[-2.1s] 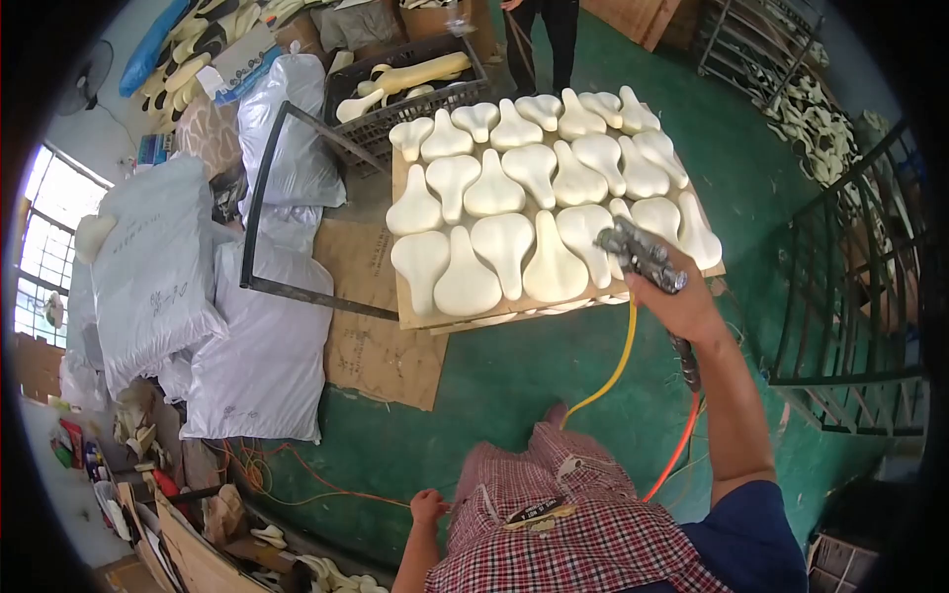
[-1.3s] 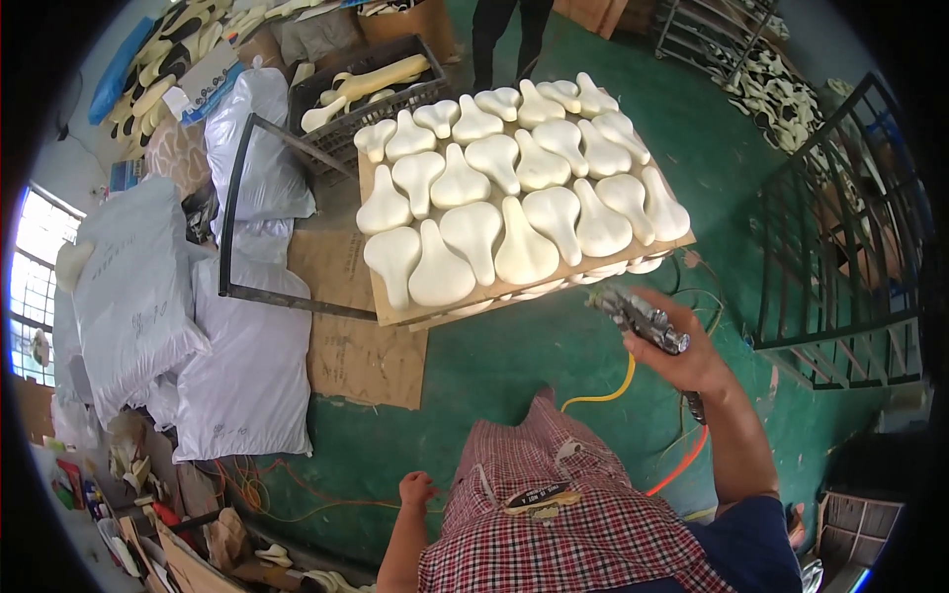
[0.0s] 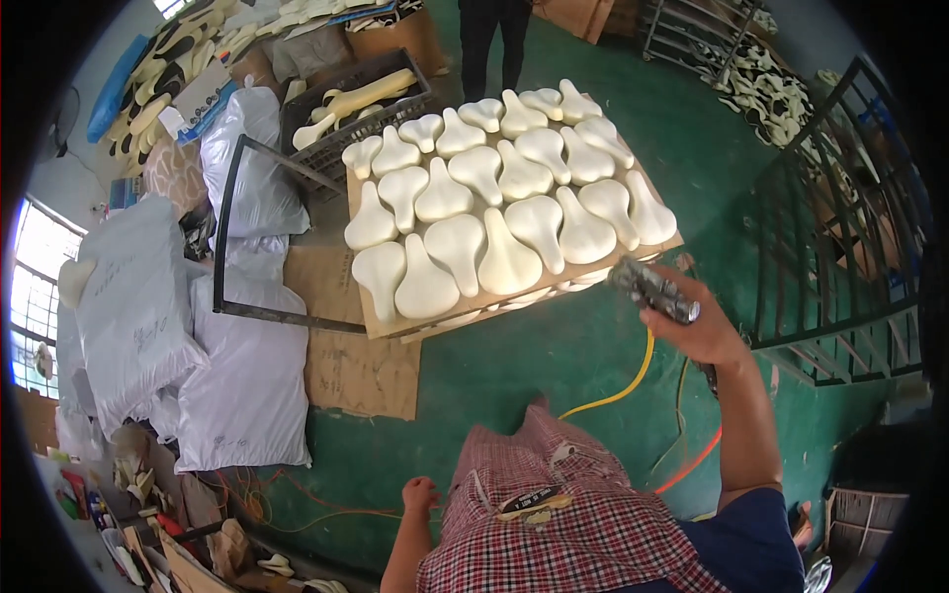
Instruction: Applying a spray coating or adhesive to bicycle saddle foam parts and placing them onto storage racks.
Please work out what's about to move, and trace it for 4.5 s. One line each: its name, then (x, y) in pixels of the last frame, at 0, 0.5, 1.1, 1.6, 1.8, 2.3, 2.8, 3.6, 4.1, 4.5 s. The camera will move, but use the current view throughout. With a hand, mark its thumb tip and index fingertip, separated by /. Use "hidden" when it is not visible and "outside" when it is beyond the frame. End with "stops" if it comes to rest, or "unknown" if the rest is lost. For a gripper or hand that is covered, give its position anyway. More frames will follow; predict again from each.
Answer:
metal spray gun with hoses: (654, 291) (653, 365) (675, 272) (670, 222) (679, 256) (695, 308) (700, 324) (730, 325) (733, 322) (713, 225)
left hand: (428, 482)/(430, 480) (424, 481)/(424, 479) (425, 472)/(425, 470) (429, 479)/(431, 477) (431, 473)/(433, 471) (431, 470)/(432, 468) (429, 468)/(429, 466) (437, 455)/(438, 453) (439, 435)/(440, 434) (435, 430)/(436, 430)
right hand: (650, 311)/(648, 267) (648, 390)/(648, 346) (663, 299)/(668, 256) (661, 244)/(665, 208) (673, 276)/(672, 238) (686, 337)/(688, 292) (690, 348)/(694, 303) (722, 348)/(728, 309) (726, 344)/(729, 307) (704, 241)/(707, 210)

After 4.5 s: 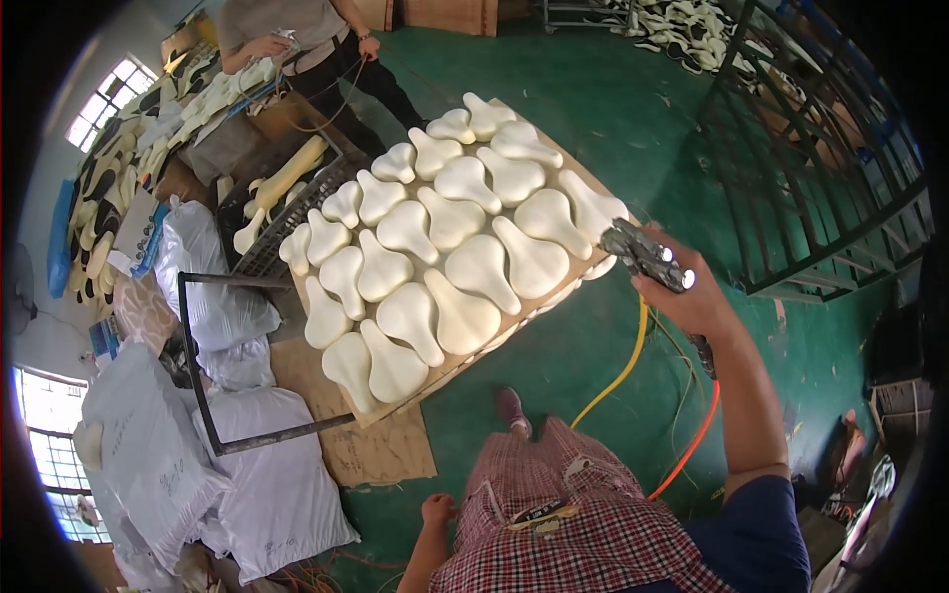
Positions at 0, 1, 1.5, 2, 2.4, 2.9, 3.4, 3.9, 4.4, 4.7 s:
metal spray gun with hoses: (648, 255) (598, 180) (600, 170) (630, 150) (635, 142) (627, 133) (690, 195) (711, 231) (748, 278) (765, 290)
left hand: (449, 498)/(450, 497) (420, 439)/(423, 440) (423, 429)/(426, 430) (427, 426)/(428, 426) (426, 431)/(428, 432) (431, 429)/(432, 429) (430, 421)/(433, 421) (436, 417)/(437, 417) (470, 439)/(469, 436) (479, 442)/(479, 441)
right hand: (641, 282)/(637, 237) (596, 202)/(593, 165) (598, 192)/(594, 155) (622, 167)/(619, 137) (626, 159)/(623, 129) (617, 150)/(615, 127) (683, 214)/(681, 181) (702, 252)/(704, 214) (747, 301)/(744, 261) (764, 309)/(761, 271)

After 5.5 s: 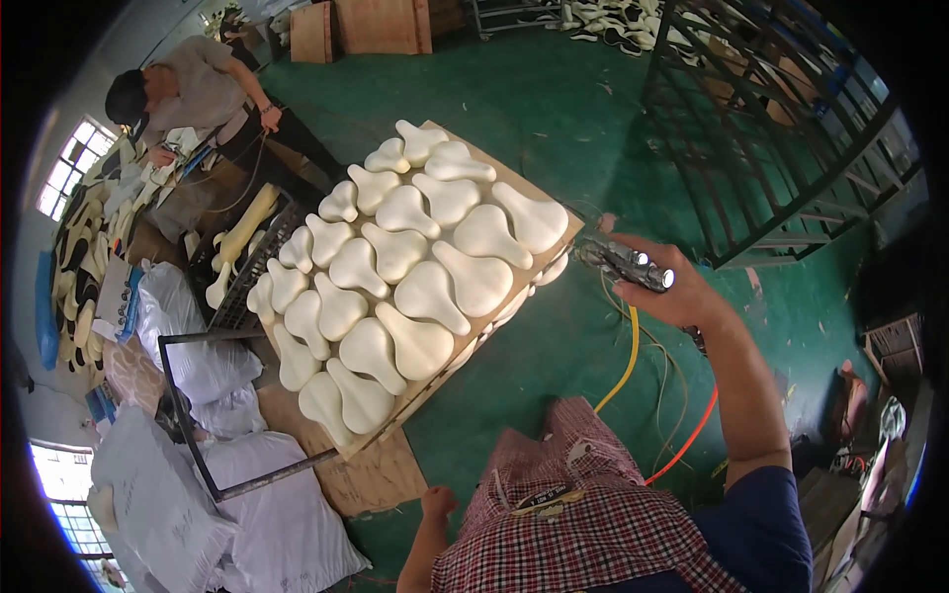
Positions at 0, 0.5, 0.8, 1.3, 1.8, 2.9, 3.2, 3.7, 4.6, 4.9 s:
metal spray gun with hoses: (627, 265) (648, 274) (638, 278) (663, 361) (679, 396) (663, 405) (656, 406) (647, 386) (665, 385) (674, 404)
wooden board of foam saddles: (400, 282) (400, 282) (400, 282) (400, 282) (400, 282) (400, 282) (400, 282) (393, 271) (392, 272) (391, 262)
left hand: (450, 493)/(450, 491) (448, 471)/(451, 472) (441, 459)/(445, 458) (459, 426)/(462, 431) (471, 413)/(473, 421) (450, 393)/(457, 391) (439, 404)/(446, 399) (431, 398)/(433, 387) (420, 387)/(426, 379) (399, 369)/(407, 362)
right hand: (627, 290)/(614, 245) (652, 301)/(640, 257) (635, 300)/(628, 262) (641, 359)/(652, 358) (649, 372)/(654, 362) (656, 426)/(660, 415) (648, 423)/(652, 412) (641, 407)/(644, 389) (653, 405)/(665, 382) (658, 420)/(676, 397)

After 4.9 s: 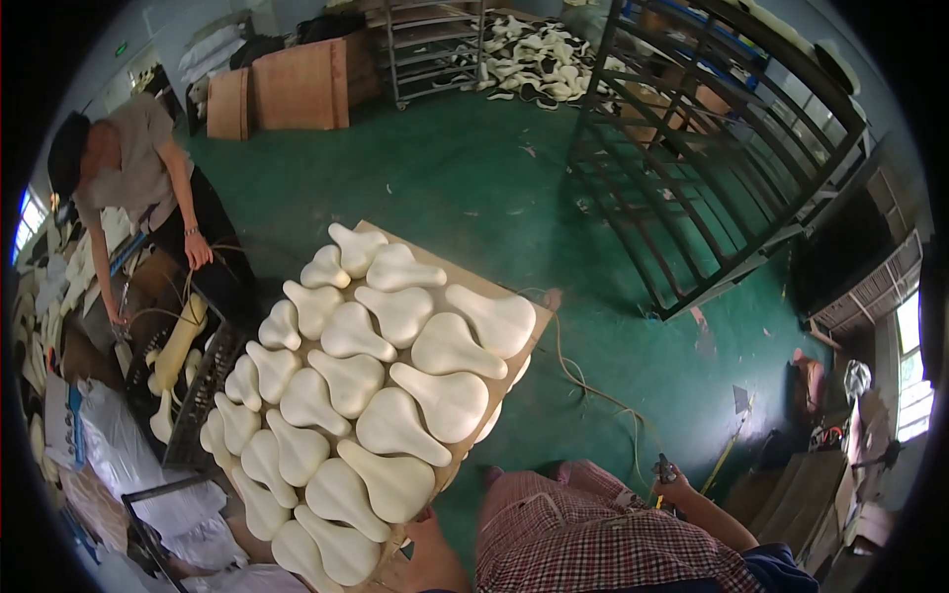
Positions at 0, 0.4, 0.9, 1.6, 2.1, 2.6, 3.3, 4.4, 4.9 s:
metal spray gun with hoses: (664, 471) (665, 483) (664, 475) (666, 468) (670, 467) (703, 467) (691, 459) (637, 473) (433, 579)
wooden board of foam saddles: (356, 400) (358, 397) (358, 398) (339, 388) (364, 264) (473, 145) (602, 81) hidden hidden
left hand: (390, 505)/(394, 495) (366, 492)/(371, 480) (370, 492)/(373, 481) (373, 508)/(374, 496) (415, 372)/(411, 367) (530, 244)/(531, 236) (711, 156)/(716, 150) outside outside
right hand: (654, 490)/(664, 464) (649, 502)/(661, 478) (652, 491)/(651, 486) (656, 486)/(671, 464) (659, 474)/(665, 458) (693, 475)/(700, 464) (682, 463)/(690, 455) (643, 489)/(627, 459) outside/(419, 570)

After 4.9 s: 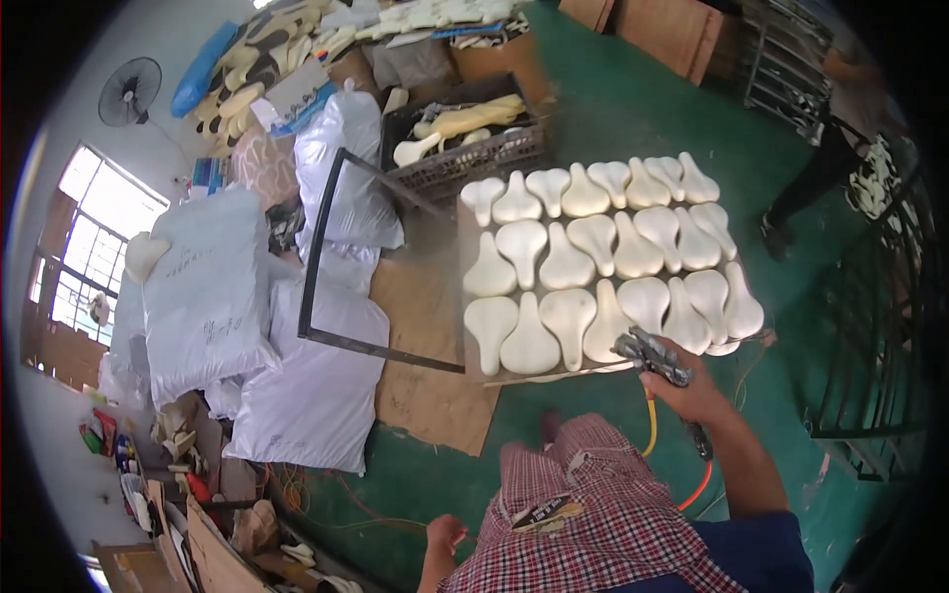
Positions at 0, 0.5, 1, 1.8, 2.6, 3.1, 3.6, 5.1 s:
metal spray gun with hoses: (652, 356) (568, 273) (520, 344) (576, 356) (556, 496) (592, 505) (650, 473) (681, 468)
left hand: (447, 518)/(448, 518) (402, 485)/(404, 486) (371, 463)/(374, 463) (391, 499)/(394, 498) (408, 522)/(409, 520) (404, 542)/(406, 541) (440, 530)/(442, 529) (438, 534)/(440, 534)
right hand: (649, 379)/(647, 341) (561, 296)/(561, 264) (511, 364)/(520, 324) (560, 379)/(571, 336) (549, 513)/(553, 474) (581, 523)/(591, 485) (639, 501)/(646, 459) (665, 497)/(678, 455)

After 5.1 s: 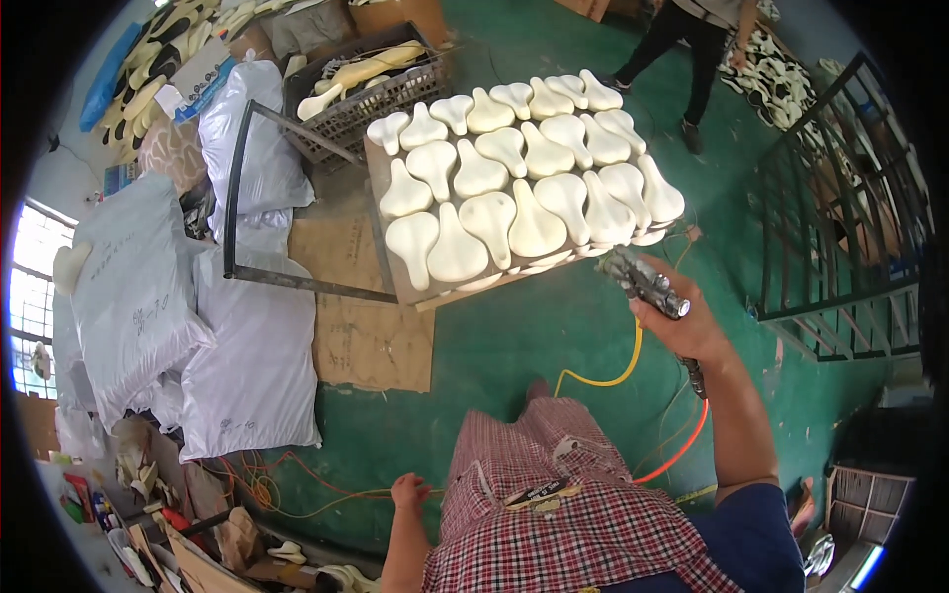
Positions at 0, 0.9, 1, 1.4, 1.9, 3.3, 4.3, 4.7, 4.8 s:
metal spray gun with hoses: (644, 282) (668, 206) (681, 193) (685, 171) (705, 256) (717, 201) (741, 244) (736, 283) (739, 276)
left hand: (411, 475)/(413, 475) (429, 463)/(427, 463) (438, 459)/(436, 458) (454, 454)/(450, 455) (451, 450)/(451, 449) (456, 437)/(456, 436) stops
right hand: (638, 316)/(635, 271) (665, 235)/(659, 197) (676, 221)/(669, 186) (685, 194)/(678, 164) (706, 274)/(695, 238) (715, 216)/(710, 186) (735, 266)/(732, 231) (733, 305)/(731, 269) (734, 297)/(734, 261)

